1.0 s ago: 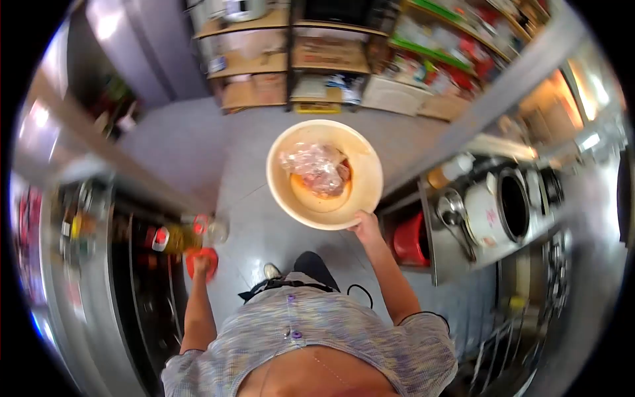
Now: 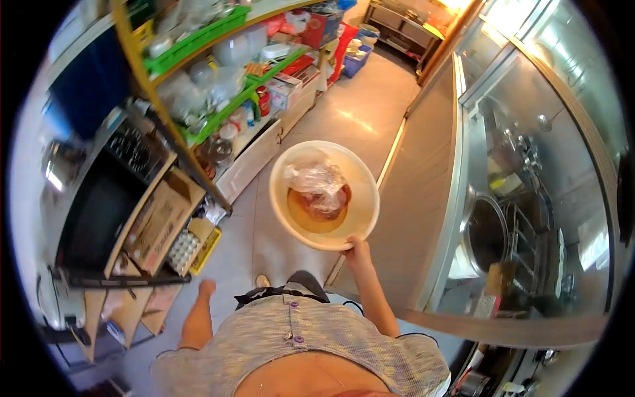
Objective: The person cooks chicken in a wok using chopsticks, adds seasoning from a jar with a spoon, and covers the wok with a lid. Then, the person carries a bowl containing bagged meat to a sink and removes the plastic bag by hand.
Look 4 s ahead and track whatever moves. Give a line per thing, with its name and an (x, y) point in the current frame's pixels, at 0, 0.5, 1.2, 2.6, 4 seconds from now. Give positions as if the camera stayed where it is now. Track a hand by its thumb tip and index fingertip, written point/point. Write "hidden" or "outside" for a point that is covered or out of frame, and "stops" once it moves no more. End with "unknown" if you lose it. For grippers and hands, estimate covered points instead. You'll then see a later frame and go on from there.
cream plastic bowl: (324, 196) (381, 133) (408, 59) (411, 23) (430, 25)
raw meat in clear plastic bag: (319, 188) (378, 129) (406, 57) (412, 23) (431, 20)
left hand: (213, 282)/(212, 285) (294, 126)/(292, 130) (391, 51)/(390, 56) (400, 17)/(401, 18) (429, 21)/(431, 18)
right hand: (349, 238)/(348, 232) (393, 162)/(392, 161) (417, 71)/(417, 72) (457, 20)/(459, 18) (433, 26)/(433, 28)

